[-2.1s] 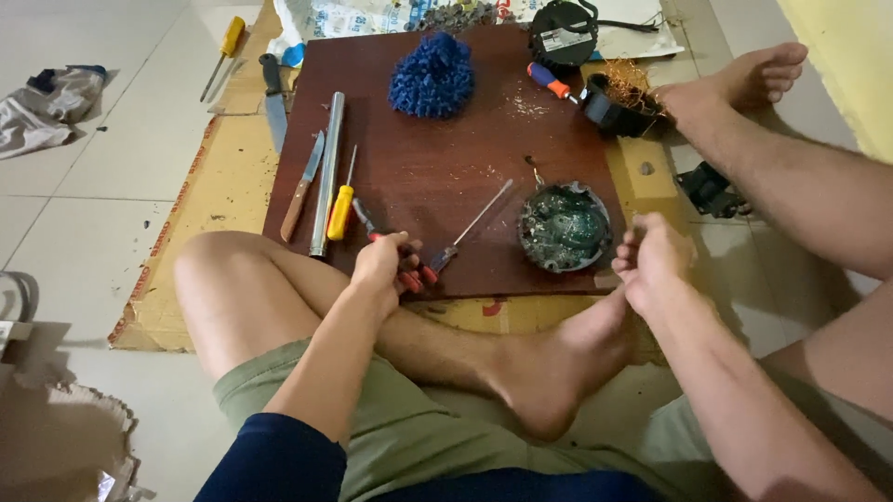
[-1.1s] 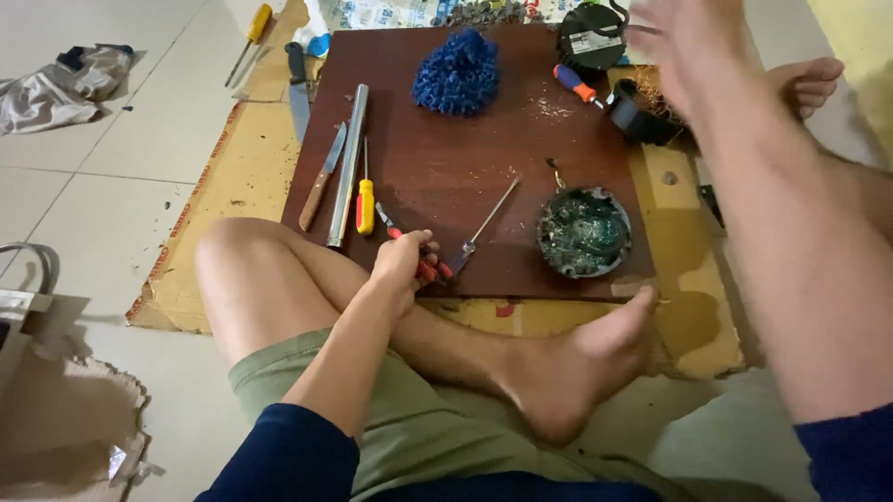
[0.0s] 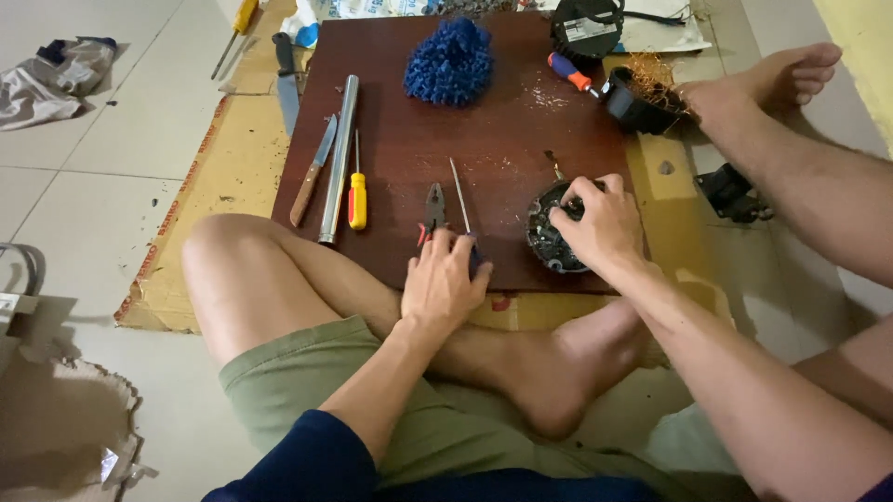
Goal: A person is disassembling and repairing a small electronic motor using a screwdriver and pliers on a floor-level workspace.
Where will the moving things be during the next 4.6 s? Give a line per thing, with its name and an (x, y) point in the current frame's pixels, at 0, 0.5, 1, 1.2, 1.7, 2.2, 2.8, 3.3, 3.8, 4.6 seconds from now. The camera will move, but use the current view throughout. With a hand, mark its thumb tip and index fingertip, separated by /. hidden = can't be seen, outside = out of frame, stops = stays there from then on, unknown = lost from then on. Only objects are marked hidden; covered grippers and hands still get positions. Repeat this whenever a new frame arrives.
dark blue-handled long screwdriver: (465, 219) (478, 222) (491, 255) (494, 252) (513, 240) (540, 262) (577, 250) (546, 280) (593, 288) (567, 267)
left hand: (487, 271)/(471, 246) (479, 274)/(462, 255) (480, 269)/(477, 266) (481, 262)/(478, 258) (506, 257)/(508, 259) (534, 288)/(536, 272) (611, 278)/(616, 229) (546, 289)/(545, 273) (613, 305)/(606, 318) (580, 318)/(557, 283)
right hand: (555, 214)/(568, 208) (573, 220)/(585, 214) (572, 211)/(592, 209) (574, 213)/(588, 212) (582, 214)/(597, 218) (581, 220)/(596, 219) (586, 225)/(598, 218) (586, 220)/(600, 213) (586, 223)/(603, 219) (599, 220)/(616, 214)

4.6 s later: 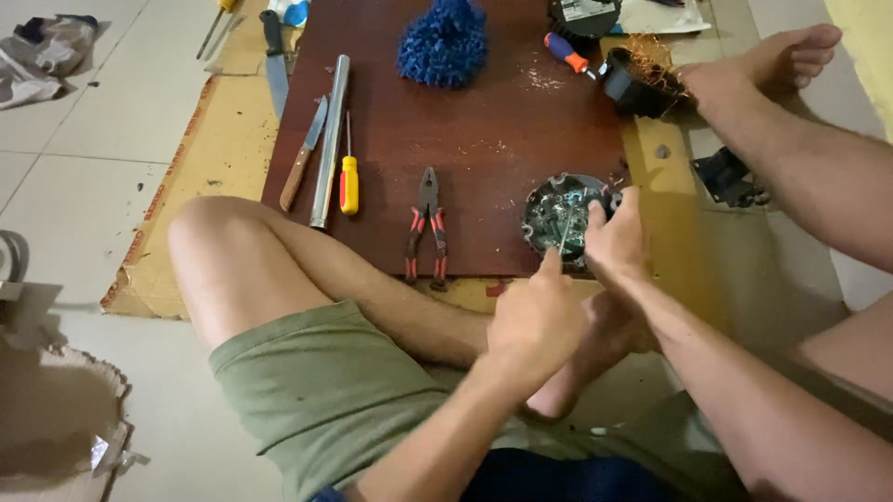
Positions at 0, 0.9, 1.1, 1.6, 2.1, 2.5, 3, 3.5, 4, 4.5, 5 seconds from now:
red and black pliers: (428, 220) (428, 220) (428, 220) (428, 220) (428, 220) (428, 220) (433, 203) (479, 238) (483, 245) (483, 253) (480, 257)
dark blue-handled long screwdriver: (561, 251) (535, 244) (532, 225) (510, 241) (489, 201) (402, 183) stops
round black motor housing with green circuit board: (568, 219) (567, 220) (565, 227) (564, 226) (567, 225) (569, 225) (559, 227) (549, 243) stops
left hand: (574, 303)/(550, 267) (532, 271)/(539, 248) (525, 254)/(531, 245) (502, 252)/(520, 246) (484, 237)/(484, 212) (406, 221)/(392, 187) (433, 202)/(411, 216) (473, 245)/(467, 231) (484, 243)/(479, 246) (493, 251)/(486, 249) (493, 258)/(488, 231)
right hand: (594, 204)/(611, 198) (589, 207)/(606, 194) (583, 208)/(596, 197) (580, 209)/(597, 200) (584, 209)/(602, 199) (561, 208)/(609, 196) (576, 210)/(599, 203) (563, 226)/(588, 215) (564, 230)/(588, 216) (563, 232)/(583, 214) (550, 207)/(594, 211)

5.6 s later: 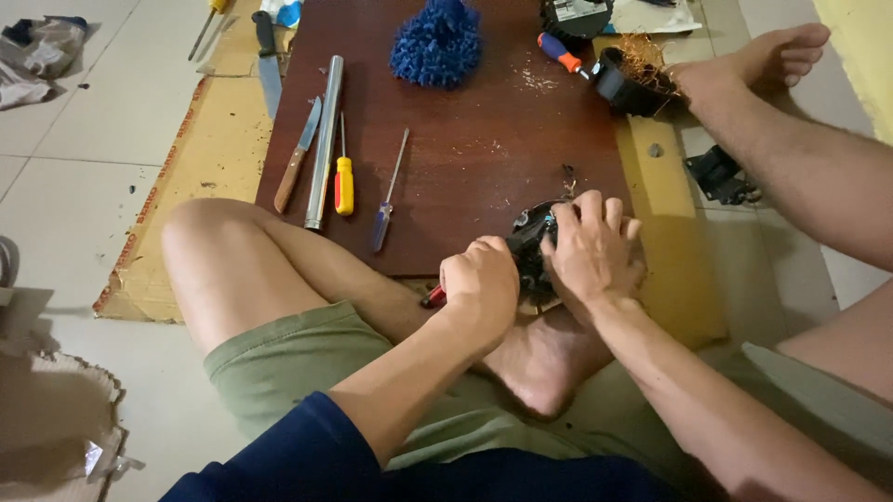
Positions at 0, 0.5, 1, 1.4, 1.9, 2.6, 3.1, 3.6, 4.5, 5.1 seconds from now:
red and black pliers: (483, 268) (486, 265) (485, 247) (475, 216) (453, 207) (472, 280) (505, 290) (470, 255) (446, 212) (436, 220)
left hand: (503, 269)/(479, 245) (510, 279)/(480, 239) (509, 270)/(498, 213) (467, 232)/(476, 189) (471, 226)/(492, 204) (492, 281)/(480, 283) (537, 292)/(520, 304) (481, 248)/(472, 252) (447, 231)/(427, 215) (495, 206)/(483, 196)
right hand: (549, 242)/(560, 221) (552, 238)/(564, 226) (554, 240)/(569, 227) (550, 231)/(561, 222) (545, 237)/(554, 212) (550, 191)/(559, 202) (579, 186)/(583, 198) (577, 190)/(570, 200) (574, 201)/(569, 194) (570, 208)/(581, 200)

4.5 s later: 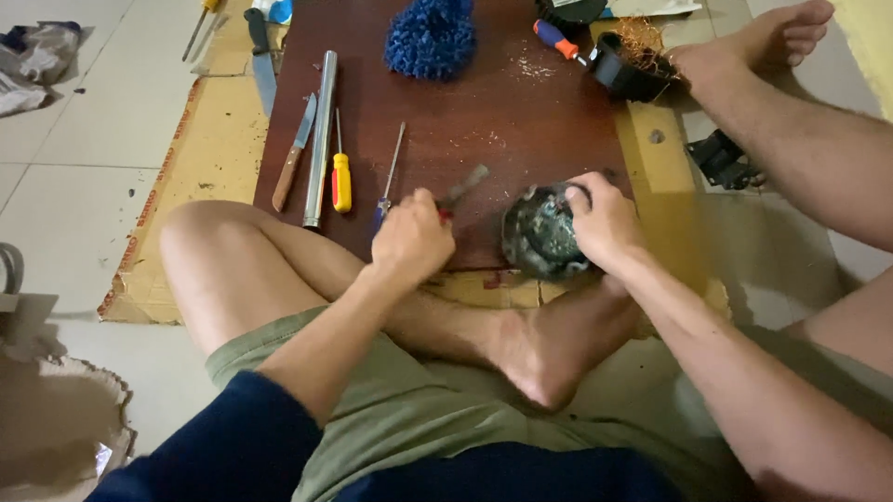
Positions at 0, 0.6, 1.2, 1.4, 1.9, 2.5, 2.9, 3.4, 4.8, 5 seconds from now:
red and black pliers: (440, 209) (428, 217) (428, 217) (428, 217) (428, 217) (428, 217) (435, 210) (470, 202) (475, 257) (481, 262)
round black motor housing with green circuit board: (548, 231) (553, 224) (545, 238) (536, 239) (531, 241) (562, 200) (555, 208) (545, 208) (518, 206) (521, 213)
left hand: (444, 227)/(424, 212) (491, 200)/(479, 191) (542, 210)/(512, 210) (531, 217)/(512, 224) (534, 216)/(513, 227) (509, 179)/(493, 181) (447, 253)/(406, 223) (462, 229)/(446, 217) (490, 261)/(478, 257) (494, 265)/(485, 259)
right hand: (571, 193)/(567, 186) (568, 200)/(579, 191) (554, 229)/(560, 210) (548, 224)/(560, 204) (555, 236)/(559, 209) (587, 202)/(600, 184) (614, 167)/(618, 197) (592, 186)/(570, 203) (573, 155)/(539, 173) (548, 163)/(562, 181)

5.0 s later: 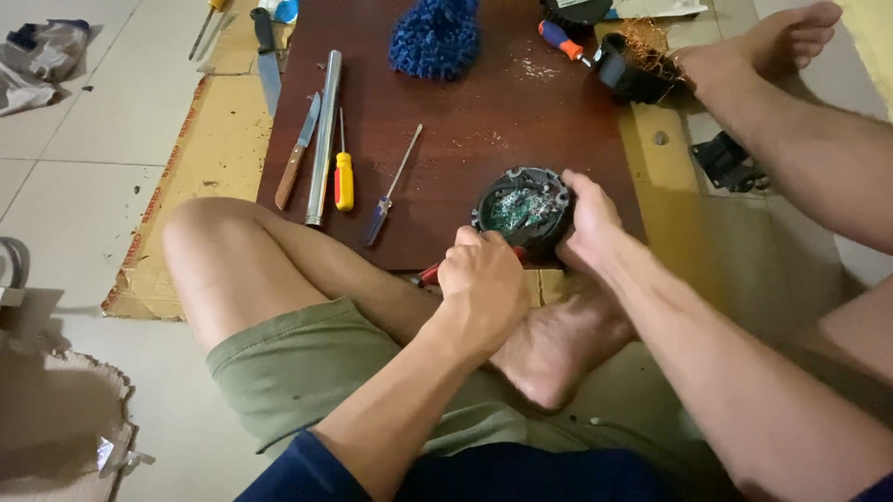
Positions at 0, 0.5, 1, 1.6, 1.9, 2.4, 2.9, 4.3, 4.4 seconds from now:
red and black pliers: (481, 259) (477, 261) (478, 274) (494, 295) (511, 313) (519, 312) (531, 317) (454, 293) (452, 295)
round black motor housing with green circuit board: (523, 212) (529, 221) (528, 229) (524, 243) (518, 239) (513, 243) (515, 244) (499, 242) (498, 242)
left hand: (496, 264)/(487, 258) (487, 278)/(484, 253) (500, 282)/(493, 271) (511, 310)/(503, 322) (542, 316)/(534, 323) (555, 304)/(550, 317) (555, 297)/(551, 302) (474, 316)/(451, 316) (476, 313)/(454, 309)
right hand: (551, 161)/(565, 180) (560, 169)/(562, 190) (569, 192)/(574, 193) (541, 187)/(537, 204) (540, 185)/(535, 199) (535, 188)/(529, 199) (530, 188)/(524, 200) (523, 254)/(503, 198) (524, 259)/(501, 202)

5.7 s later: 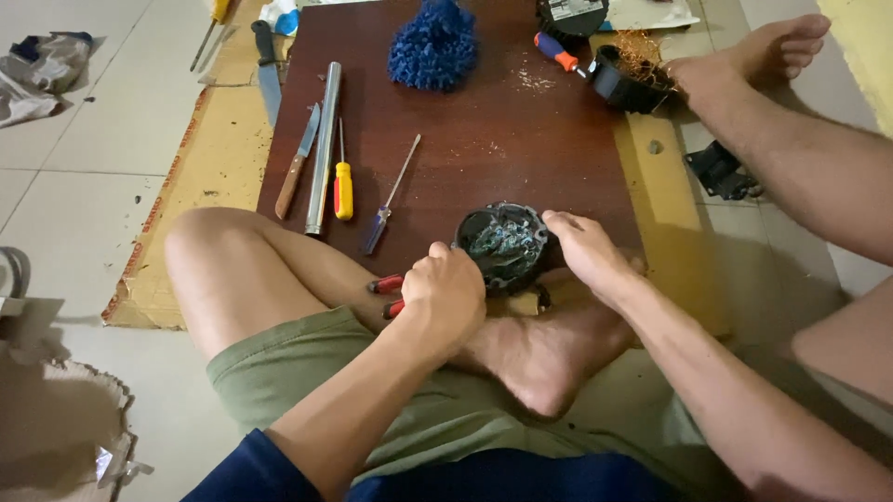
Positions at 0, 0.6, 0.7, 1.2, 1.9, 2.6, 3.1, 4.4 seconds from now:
red and black pliers: (433, 284) (443, 304) (470, 268) (462, 290) (489, 282) (503, 312) (518, 318) (534, 299)
round black motor housing with green circuit board: (501, 247) (493, 245) (506, 226) (515, 237) (526, 232) (529, 243) (532, 245) (548, 230)
left hand: (455, 271)/(455, 276) (480, 294)/(469, 298) (479, 273)/(465, 279) (495, 293)/(476, 287) (499, 304)/(492, 303) (536, 320)/(524, 334) (560, 315)/(552, 333) (541, 296)/(548, 311)
right hand: (545, 214)/(546, 217) (528, 223)/(538, 227) (546, 198)/(554, 207) (517, 175)/(534, 198) (534, 181)/(556, 193) (541, 216)/(545, 204) (539, 217)/(544, 206) (555, 174)/(557, 188)

